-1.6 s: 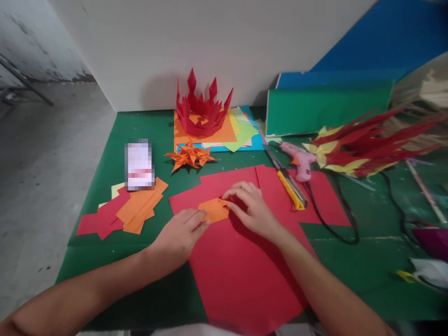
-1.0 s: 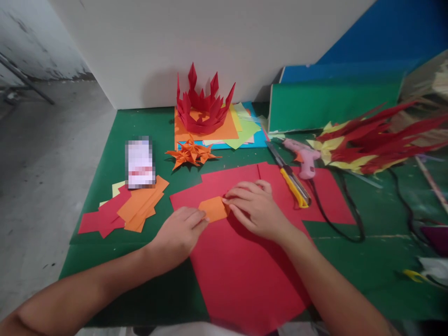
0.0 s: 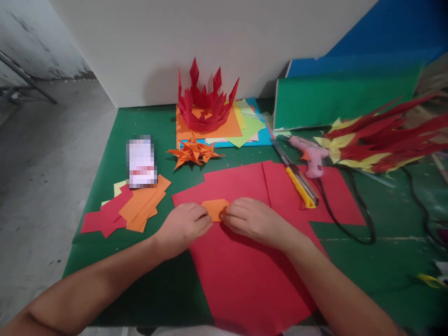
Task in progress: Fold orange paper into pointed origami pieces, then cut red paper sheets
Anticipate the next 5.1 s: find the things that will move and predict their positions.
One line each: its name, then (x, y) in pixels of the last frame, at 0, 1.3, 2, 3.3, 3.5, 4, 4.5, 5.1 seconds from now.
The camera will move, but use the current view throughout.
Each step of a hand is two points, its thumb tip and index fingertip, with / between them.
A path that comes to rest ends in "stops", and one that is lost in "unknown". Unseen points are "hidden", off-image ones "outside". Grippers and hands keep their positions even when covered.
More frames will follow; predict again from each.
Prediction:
folded orange paper piece: (216, 210) (215, 207) (215, 207) (215, 208) (213, 208) (214, 208) (214, 205) (214, 198)
large red paper sheet: (246, 254) (246, 254) (246, 254) (246, 254) (248, 250) (247, 246) (249, 243) (248, 240)
right hand: (227, 219)/(224, 223) (225, 208)/(232, 214) (225, 208)/(232, 214) (225, 209)/(234, 214) (225, 210)/(233, 215) (226, 209)/(233, 215) (227, 205)/(232, 211) (225, 200)/(230, 207)

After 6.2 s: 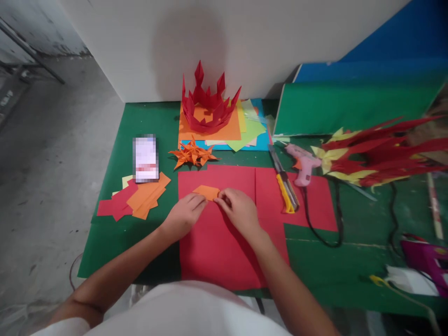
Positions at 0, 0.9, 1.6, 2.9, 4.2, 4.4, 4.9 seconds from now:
left hand: (203, 207)/(209, 203) (201, 204)/(210, 200) (204, 195)/(205, 197) (206, 195)/(210, 194) (204, 196)/(207, 195) stops
right hand: (216, 195)/(221, 200) (224, 197)/(218, 184) (219, 191)/(217, 193) (300, 181)/(302, 172) (217, 195)/(215, 197) (217, 196)/(215, 197) (219, 199)/(214, 196)

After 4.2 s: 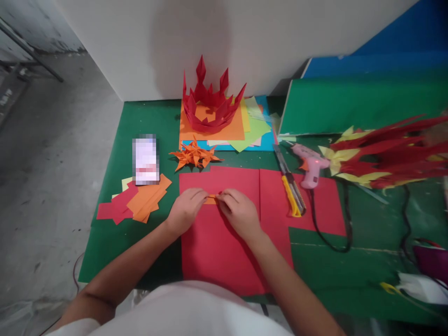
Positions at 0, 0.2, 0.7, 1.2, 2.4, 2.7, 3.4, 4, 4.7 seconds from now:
left hand: (206, 199)/(209, 198) (206, 200)/(209, 198) (203, 200)/(207, 198) (204, 201)/(206, 199) (204, 210)/(211, 199) (204, 210)/(210, 200) (207, 206)/(208, 200) (206, 198)/(206, 202) (208, 199)/(210, 200)
right hand: (220, 198)/(217, 199) (219, 199)/(217, 200) (222, 202)/(216, 198) (222, 203)/(215, 198) (222, 208)/(214, 196) (220, 206)/(214, 197) (224, 205)/(217, 197) (220, 203)/(217, 201) (220, 199)/(214, 196)

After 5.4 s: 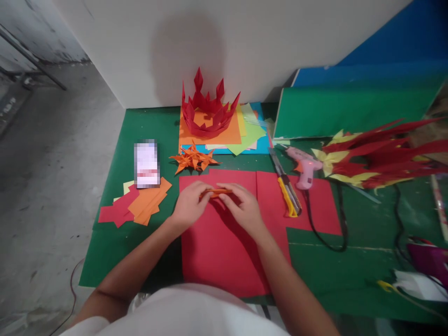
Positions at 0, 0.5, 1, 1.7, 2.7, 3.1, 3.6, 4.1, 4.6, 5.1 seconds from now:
left hand: (210, 192)/(213, 193) (214, 188)/(214, 193) (214, 187)/(213, 193) (217, 192)/(212, 199) (219, 197)/(215, 199) (214, 188)/(210, 193) (215, 188)/(211, 191) (211, 189)/(213, 184) stops

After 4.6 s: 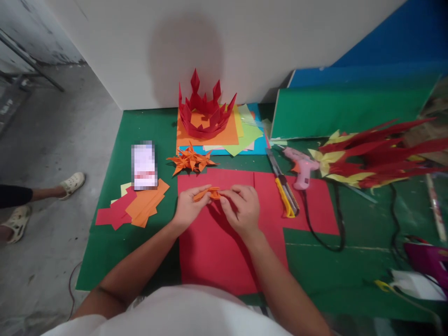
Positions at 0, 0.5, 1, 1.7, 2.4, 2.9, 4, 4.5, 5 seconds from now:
left hand: (210, 193)/(211, 186) (210, 190)/(210, 185) (209, 187)/(208, 183) (212, 194)/(208, 188) (212, 197)/(207, 189) stops
right hand: (222, 197)/(218, 193) (217, 200)/(212, 194) (212, 203)/(211, 192) (215, 198)/(211, 192) stops

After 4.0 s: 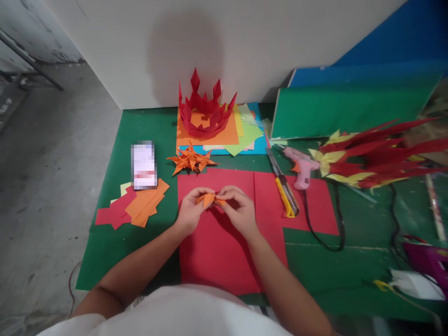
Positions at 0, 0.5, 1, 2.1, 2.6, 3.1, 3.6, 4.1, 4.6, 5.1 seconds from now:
right hand: (218, 199)/(219, 202) (218, 199)/(216, 202) (218, 198)/(218, 199) (219, 195)/(220, 197) (218, 198)/(221, 202) (217, 202)/(214, 192) (221, 202)/(218, 202) (221, 197)/(220, 201) (217, 198)/(222, 190) (218, 195)/(220, 195)

